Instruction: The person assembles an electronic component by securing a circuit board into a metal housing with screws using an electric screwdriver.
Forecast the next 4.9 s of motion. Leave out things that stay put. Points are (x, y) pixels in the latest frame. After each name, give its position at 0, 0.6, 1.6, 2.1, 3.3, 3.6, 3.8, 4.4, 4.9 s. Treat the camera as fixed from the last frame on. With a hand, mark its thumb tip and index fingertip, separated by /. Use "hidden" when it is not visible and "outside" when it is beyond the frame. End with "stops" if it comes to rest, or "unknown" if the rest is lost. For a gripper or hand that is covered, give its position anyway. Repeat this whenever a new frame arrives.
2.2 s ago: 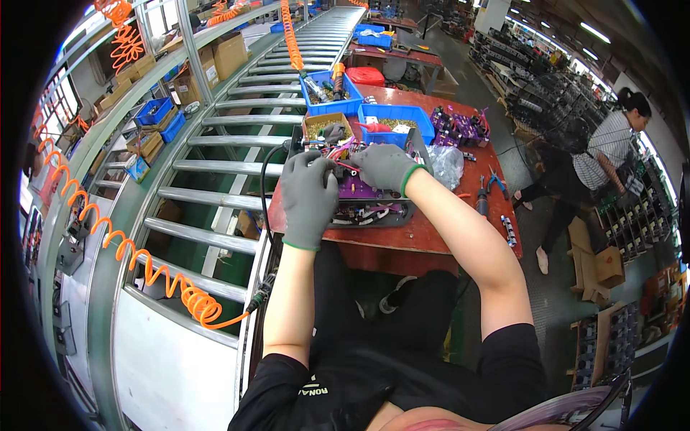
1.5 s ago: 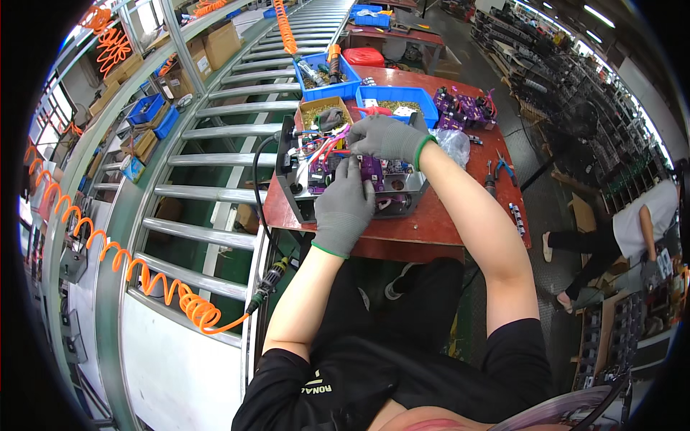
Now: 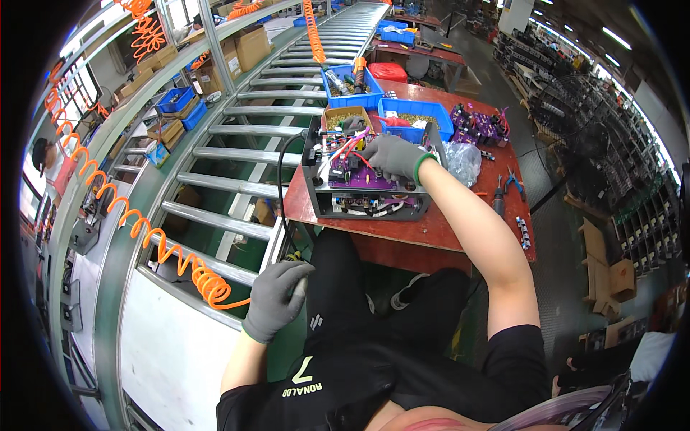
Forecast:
grey and yellow power screwdriver: (291, 259) (291, 259) (335, 177) (490, 31) (414, 67) (423, 45) (446, 34) (557, 113) (564, 120)
left hand: (302, 281)/(308, 268) (200, 317)/(201, 307) (289, 49)/(328, 71) (354, 84)/(350, 85) (254, 219)/(253, 236) (301, 213)/(303, 224) (379, 221)/(393, 218) (478, 182)/(498, 181) (454, 185)/(468, 179)
right hand: (374, 163)/(363, 161) (345, 231)/(345, 223) (312, 214)/(314, 177) (480, 11)/outside (403, 71)/(412, 61) (411, 49)/(422, 38) (432, 39)/(445, 31) (552, 98)/(561, 86) (561, 117)/(546, 102)

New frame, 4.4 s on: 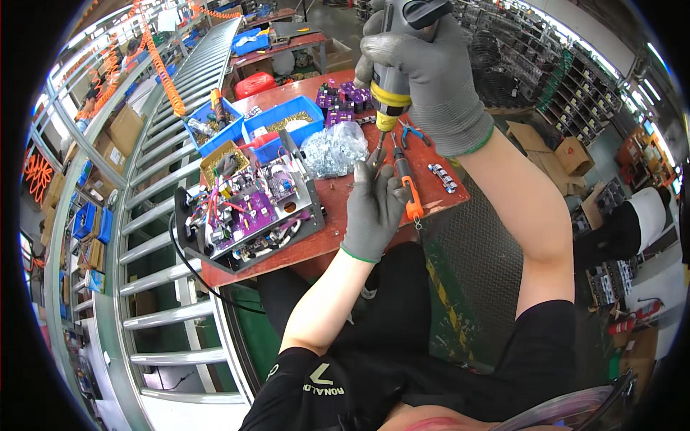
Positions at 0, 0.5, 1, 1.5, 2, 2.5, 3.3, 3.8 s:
grey and yellow power screwdriver: (401, 48) (400, 55) (368, 53) (346, 92) (314, 112) (296, 113) hidden hidden
small brass screw: hidden (344, 187) (318, 197) (312, 220) (301, 234) (247, 208) hidden hidden
left hand: (354, 166)/(378, 152) (322, 189)/(336, 174) (300, 207)/(311, 183) (304, 228)/(312, 212) (295, 244)/(300, 231) (265, 235)/(258, 223) stops
right hand: (366, 39)/(378, 15) (365, 62)/(339, 55) (345, 46)/(305, 50) (296, 108)/(272, 59) (272, 116)/(264, 87) (271, 118)/(251, 105) unknown

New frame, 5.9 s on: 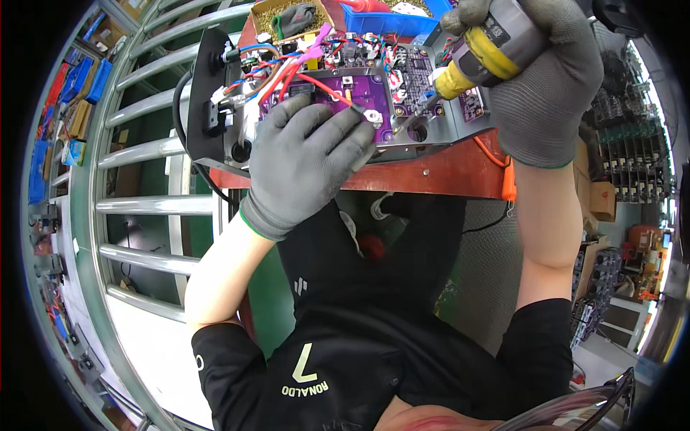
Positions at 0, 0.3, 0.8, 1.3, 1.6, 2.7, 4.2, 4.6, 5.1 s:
grey and yellow power screwdriver: (512, 32) (522, 35) (566, 31) hidden hidden (667, 109) (569, 47) (542, 43) (517, 30)
small brass screw: (395, 133) (400, 132) (419, 132) (382, 149) (380, 163) (385, 174) (419, 151) (405, 133) (400, 139)
left hand: (362, 150)/(368, 126) (361, 150)/(368, 128) (364, 163)/(355, 143) (352, 157)/(387, 136) (352, 166)/(392, 165) (365, 182)/(394, 195) (375, 149)/(372, 128) stops
right hand: (556, 4)/outside outside unknown

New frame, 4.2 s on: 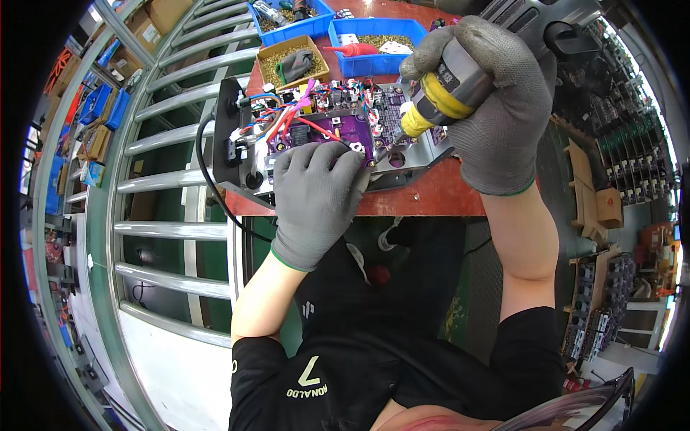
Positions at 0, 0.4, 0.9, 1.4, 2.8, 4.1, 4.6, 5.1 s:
grey and yellow power screwdriver: (480, 59) (462, 64) (437, 61) (418, 52) (421, 40) hidden hidden outside
left hand: (362, 173)/(357, 156) (364, 179)/(360, 161) (363, 178)/(359, 160) (364, 173)/(359, 161) (361, 173)/(359, 159) (352, 169)/(354, 151) (366, 30)/(363, 29) (358, 54)/(357, 54)
right hand: (479, 57)/(449, 31) (476, 34)/outside (436, 24)/outside (362, 43)/(375, 1) (366, 39)/(378, 7) unknown

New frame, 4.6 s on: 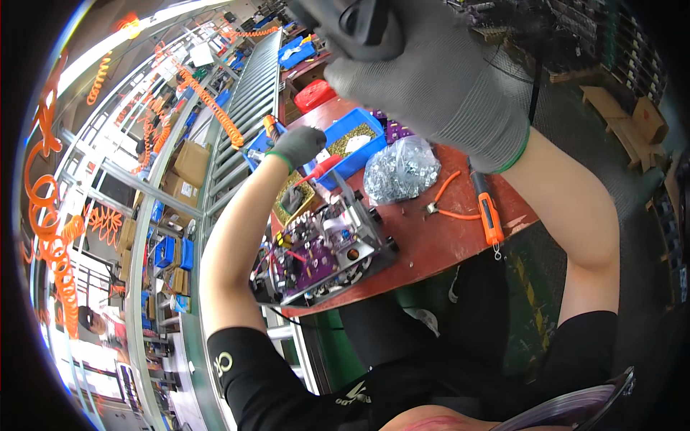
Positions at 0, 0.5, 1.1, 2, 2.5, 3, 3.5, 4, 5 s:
grey and yellow power screwdriver: (350, 27) (353, 35) (359, 33) (372, 9) (327, 201) (268, 330) (254, 269) (251, 260) (271, 239)
small brass screw: hidden hidden hidden hidden hidden (350, 301) (335, 300) (340, 287) (343, 277)
left hand: (317, 152)/(317, 149) (339, 158)/(340, 158) (334, 158)/(334, 156) (308, 276)/(304, 267) (348, 282)/(356, 274) (331, 308)/(345, 297) (319, 305)/(328, 291) (323, 288)/(336, 281) (328, 282)/(338, 268)
right hand: (338, 58)/(348, 22) (345, 59)/(358, 36) (350, 59)/(365, 40) (346, 62)/(362, 37) (227, 284)/(199, 159) (198, 330)/(198, 262) (218, 272)/(209, 223) (236, 268)/(237, 254) (262, 249)/(261, 253)

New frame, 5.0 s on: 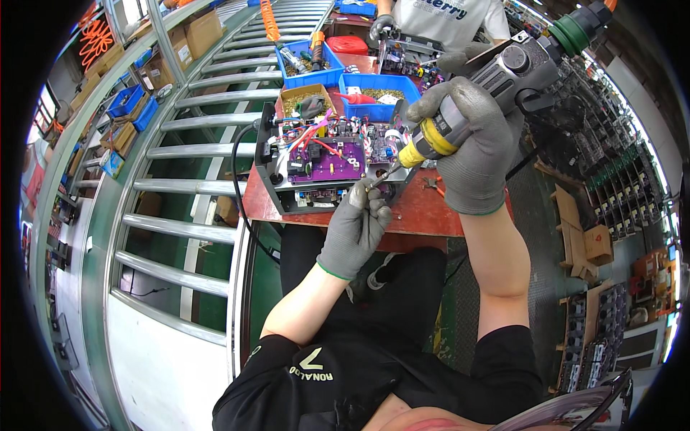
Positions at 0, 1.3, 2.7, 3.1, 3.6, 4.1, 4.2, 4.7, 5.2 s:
grey and yellow power screwdriver: (480, 95) (398, 56) (382, 61) (384, 60) (382, 59) (383, 56) (386, 53) (390, 47) (389, 48)
small brass screw: (369, 189) (357, 131) (349, 129) (349, 130) hidden hidden hidden hidden hidden
left hand: (350, 186)/(368, 178) (371, 178)/(356, 156) (371, 186)/(357, 156) (371, 186)/(357, 156) (372, 186)/(358, 156) (372, 186)/(359, 154) stops
right hand: (455, 95)/(429, 98) (366, 56)/(379, 42) (354, 65)/(362, 52) (352, 65)/(362, 45) (353, 63)/(366, 50) (362, 55)/(366, 54) (361, 55)/(367, 54) (365, 47)/(380, 38) (368, 49)/(382, 42)

